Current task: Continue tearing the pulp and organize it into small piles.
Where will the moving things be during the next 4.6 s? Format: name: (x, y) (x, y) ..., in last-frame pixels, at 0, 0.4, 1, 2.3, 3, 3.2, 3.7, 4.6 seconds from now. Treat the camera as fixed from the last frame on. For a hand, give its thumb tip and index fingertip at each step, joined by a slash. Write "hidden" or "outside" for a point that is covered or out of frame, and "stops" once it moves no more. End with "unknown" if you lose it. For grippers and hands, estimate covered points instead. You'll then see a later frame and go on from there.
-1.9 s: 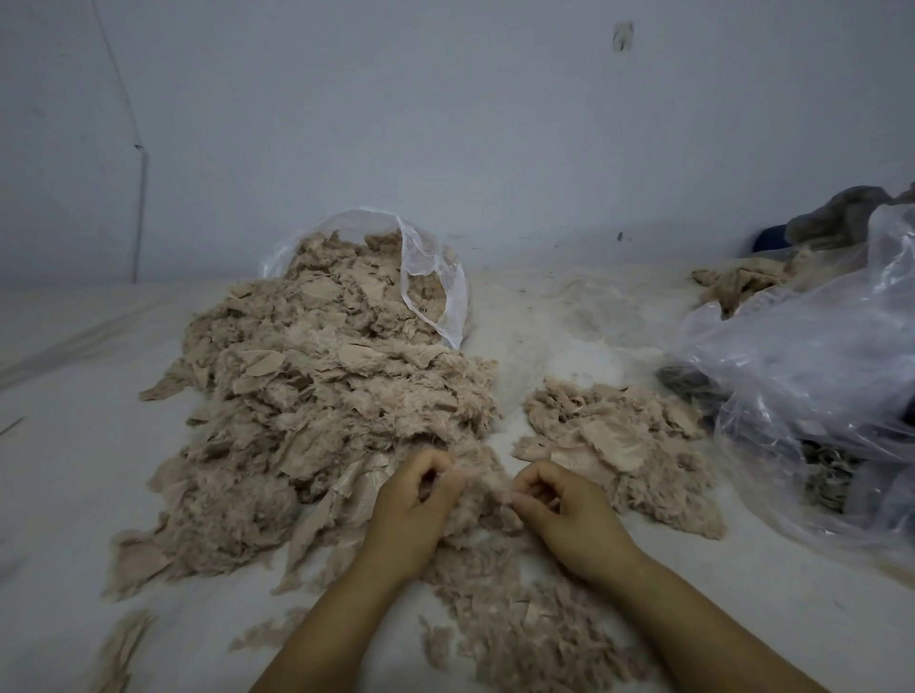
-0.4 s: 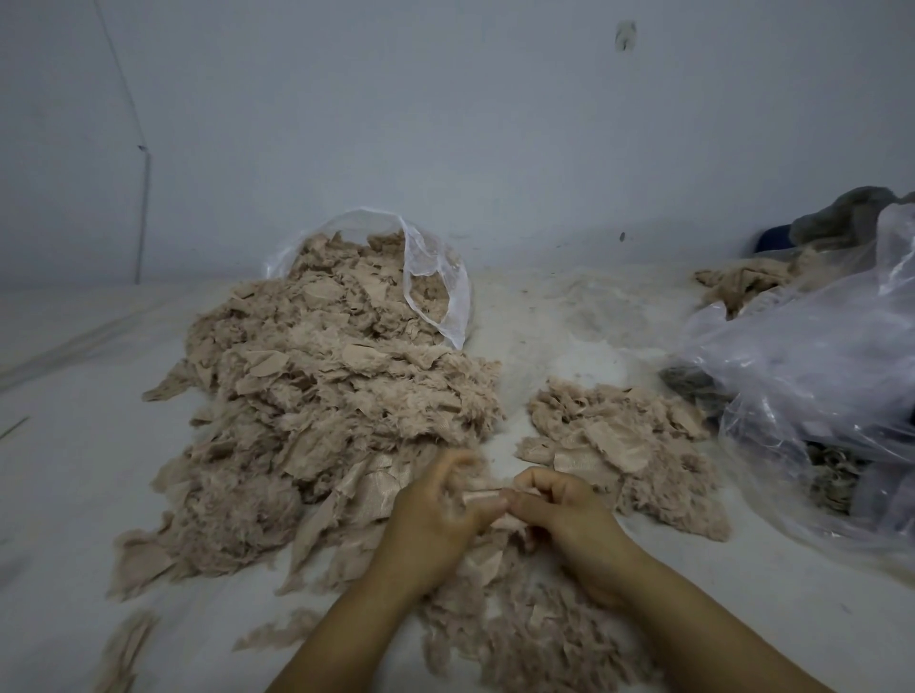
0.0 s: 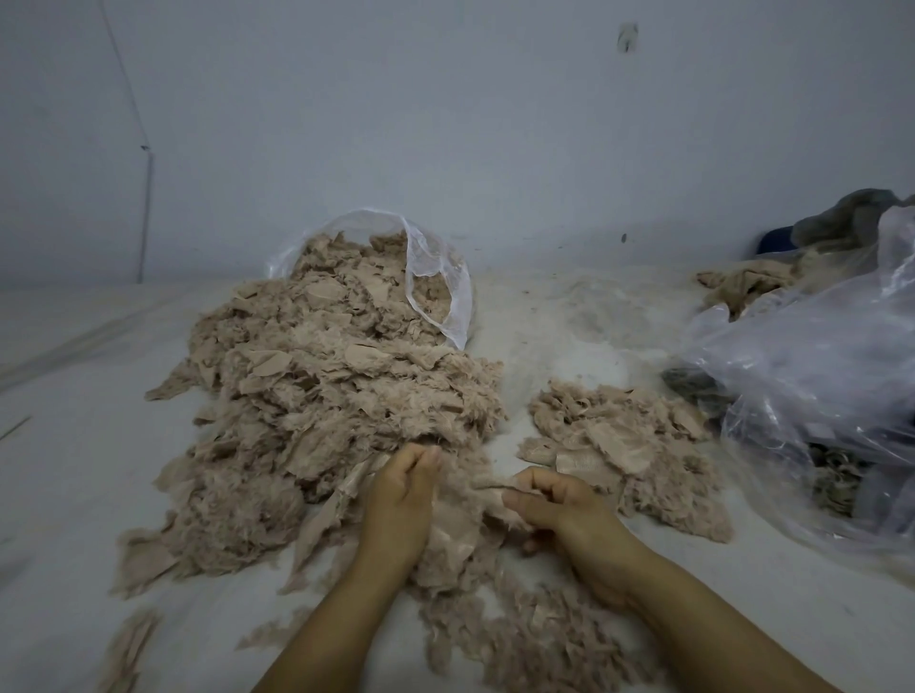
small beige pulp flake: (503, 500) (500, 506) (509, 497) (577, 431) (577, 431) (577, 431) (577, 431) hidden
ragged beige pulp sheet: hidden hidden (450, 538) (480, 566) (507, 544) (511, 548) (494, 531) (500, 505)
left hand: (436, 441)/(447, 474) (483, 470)/(490, 492) (424, 440)/(440, 472) (503, 553)/(498, 512) (499, 502)/(495, 496) (510, 523)/(503, 496) (474, 480)/(477, 497) (483, 484)/(492, 468)
right hand: (497, 496)/(519, 514) (490, 496)/(501, 506) (491, 504)/(489, 503) (521, 457)/(529, 493) (496, 491)/(499, 504) (505, 483)/(506, 491) (526, 464)/(531, 473) (499, 471)/(493, 489)

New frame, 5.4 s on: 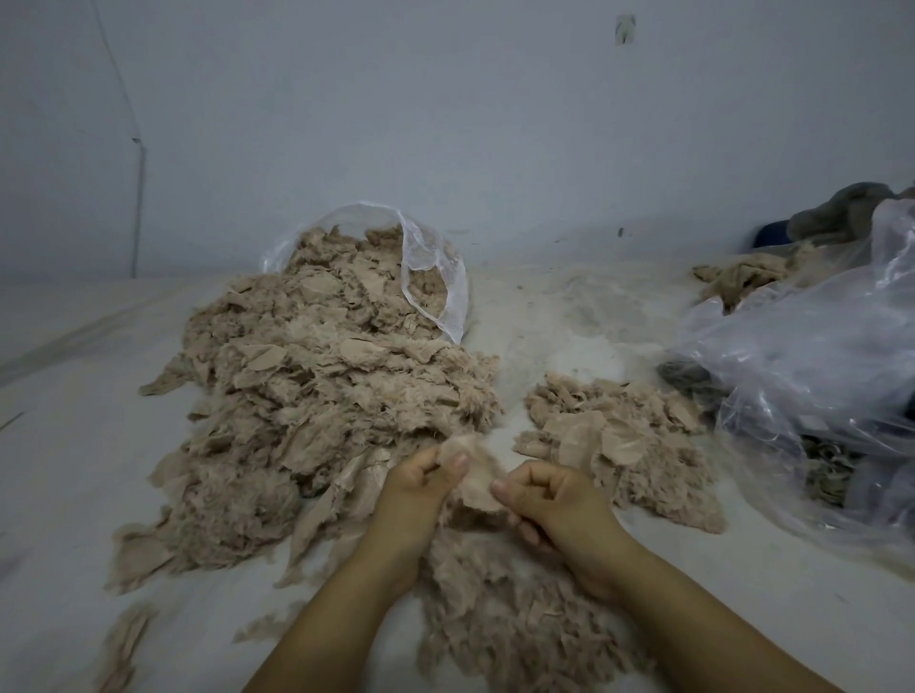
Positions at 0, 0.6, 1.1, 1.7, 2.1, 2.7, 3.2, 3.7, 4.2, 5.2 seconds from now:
ragged beige pulp sheet: (472, 479) (478, 495) (496, 498) (595, 421) (601, 426) (601, 426) (601, 426) (601, 426) (601, 426) hidden
round beige pulp piece: hidden hidden hidden hidden (484, 509) (491, 476) (439, 466) (436, 460) (436, 465) (599, 425)
left hand: (469, 458)/(483, 464) (473, 471)/(476, 493) (489, 472)/(486, 506) (469, 454)/(479, 475) (489, 470)/(494, 478) (481, 444)/(480, 447) (430, 438)/(435, 459) (420, 432)/(429, 450) (417, 432)/(426, 455) (473, 476)/(477, 489)
right hand: (485, 485)/(502, 505) (537, 441)/(541, 462) (514, 448)/(516, 476) (570, 415)/(556, 454) (485, 490)/(502, 500) (508, 460)/(509, 481) (508, 464)/(516, 487) (478, 496)/(476, 511) (454, 535)/(482, 565) (488, 499)/(488, 510)

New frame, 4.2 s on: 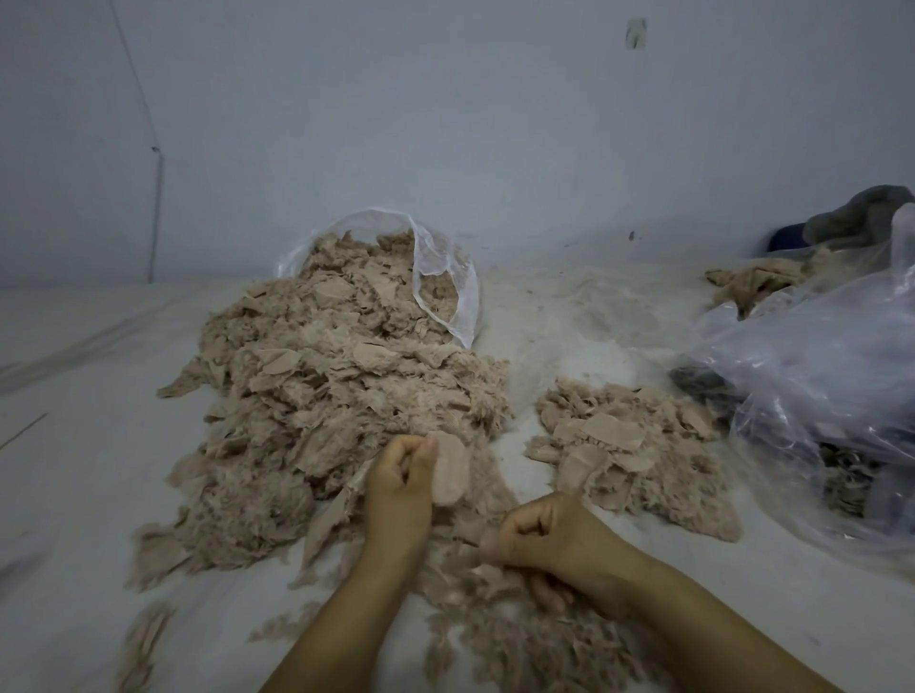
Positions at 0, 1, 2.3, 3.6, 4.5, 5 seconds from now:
round beige pulp piece: (448, 469) (611, 431) stops
flat beige pulp piece: hidden (482, 538) (498, 520) (506, 513) (461, 540) (473, 540)
left hand: (429, 436)/(438, 458) (484, 481)/(488, 493) (509, 466)/(498, 468) (518, 488)/(497, 480) (454, 457)/(463, 491) (451, 446)/(462, 476)
right hand: (467, 539)/(494, 569) (500, 503)/(499, 514) (505, 477)/(513, 509) (508, 468)/(513, 491) (536, 446)/(539, 465) (487, 509)/(488, 519)

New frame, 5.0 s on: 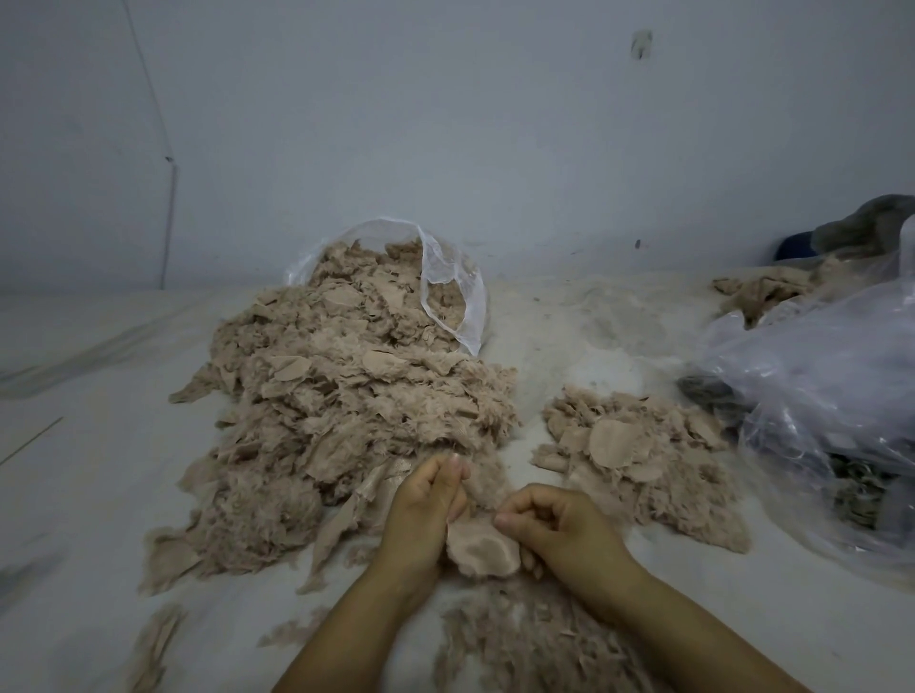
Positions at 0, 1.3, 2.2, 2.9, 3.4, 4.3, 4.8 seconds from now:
flat beige pulp piece: (482, 547) (617, 444) stops
thin beige pulp scrap: hidden hidden (500, 500) (476, 513) (476, 507) (437, 474) (503, 511)
left hand: (460, 454)/(470, 484) (495, 515)/(484, 506) (485, 470)/(496, 439) (471, 488)/(486, 475) (461, 463)/(469, 483) (422, 436)/(426, 458) (498, 477)/(503, 495)
right hand: (495, 517)/(496, 527) (578, 457)/(564, 475) (511, 496)/(517, 514) (532, 476)/(529, 493) (497, 550)/(504, 528) (475, 574)/(484, 540) (518, 481)/(521, 489)

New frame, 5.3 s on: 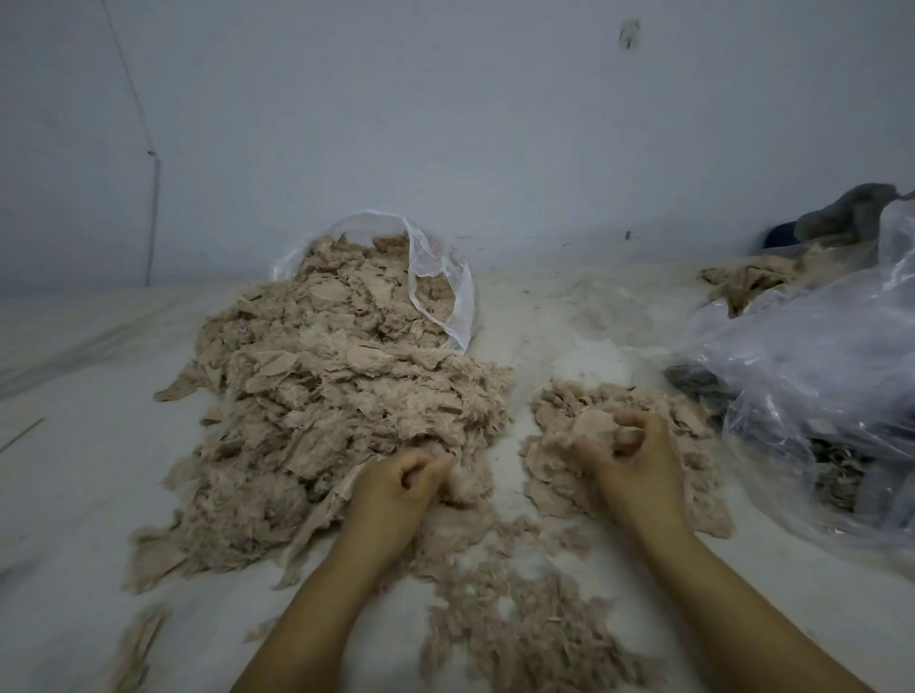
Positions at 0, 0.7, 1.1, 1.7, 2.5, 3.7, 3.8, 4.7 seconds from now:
frayed beige pulp piece: (465, 483) (481, 505) (477, 513) (466, 532) (486, 492) (447, 466) (465, 480) (597, 440)
left hand: (453, 459)/(444, 489) (480, 487)/(493, 464) (466, 492)/(483, 468) (461, 486)/(442, 520) (478, 467)/(483, 490) (433, 449)/(434, 477) (458, 460)/(449, 490) (450, 519)/(485, 502)
right hand: (577, 431)/(607, 424) (497, 492)/(498, 513) (483, 504)/(492, 521) (554, 468)/(545, 448) (485, 476)/(493, 469) (474, 571)/(463, 515) (460, 543)/(474, 490) (563, 478)/(563, 482)

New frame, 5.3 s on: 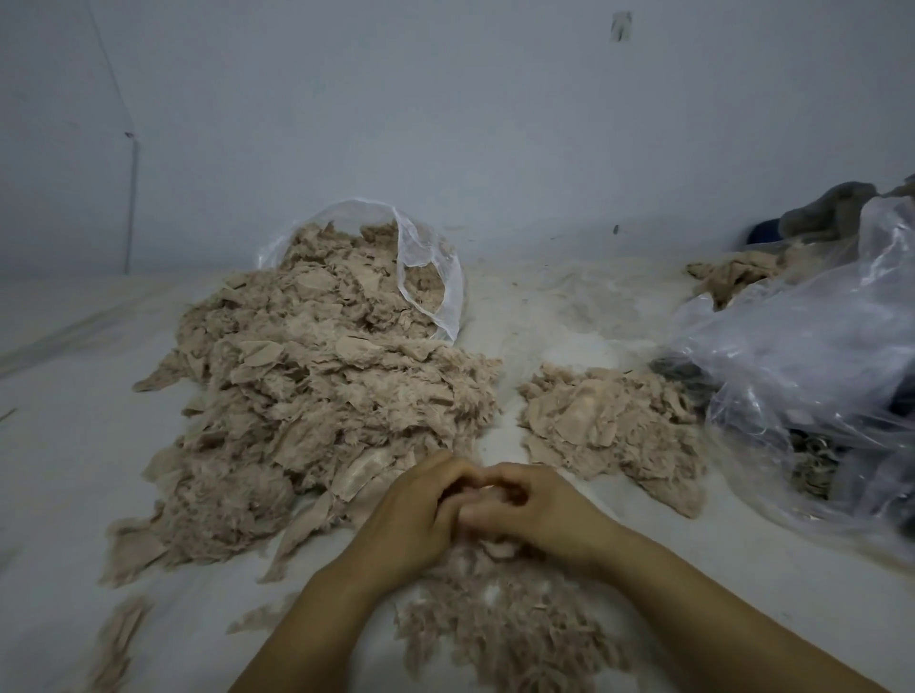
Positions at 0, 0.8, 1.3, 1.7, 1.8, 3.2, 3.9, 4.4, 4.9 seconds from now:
ribbed beige pulp piece: (488, 514) (485, 489) (520, 487) (496, 505) (509, 499) hidden hidden hidden hidden
beige pulp clump: hidden hidden hidden hidden (456, 403) (447, 405) (461, 467) (493, 483) (495, 477)
left hand: (474, 484)/(483, 486) (465, 452)/(475, 478) (448, 438)/(458, 479) (461, 455)/(464, 489) (439, 437)/(450, 477) (443, 451)/(434, 439) (417, 509)/(394, 446) (488, 507)/(510, 469) (485, 486)/(467, 497)
right hand: (453, 508)/(462, 507) (495, 466)/(500, 481) (500, 456)/(509, 471) (483, 484)/(490, 487) (496, 471)/(510, 479) (484, 395)/(490, 360) (536, 467)/(518, 444) (529, 500)/(518, 487) (541, 462)/(553, 487)

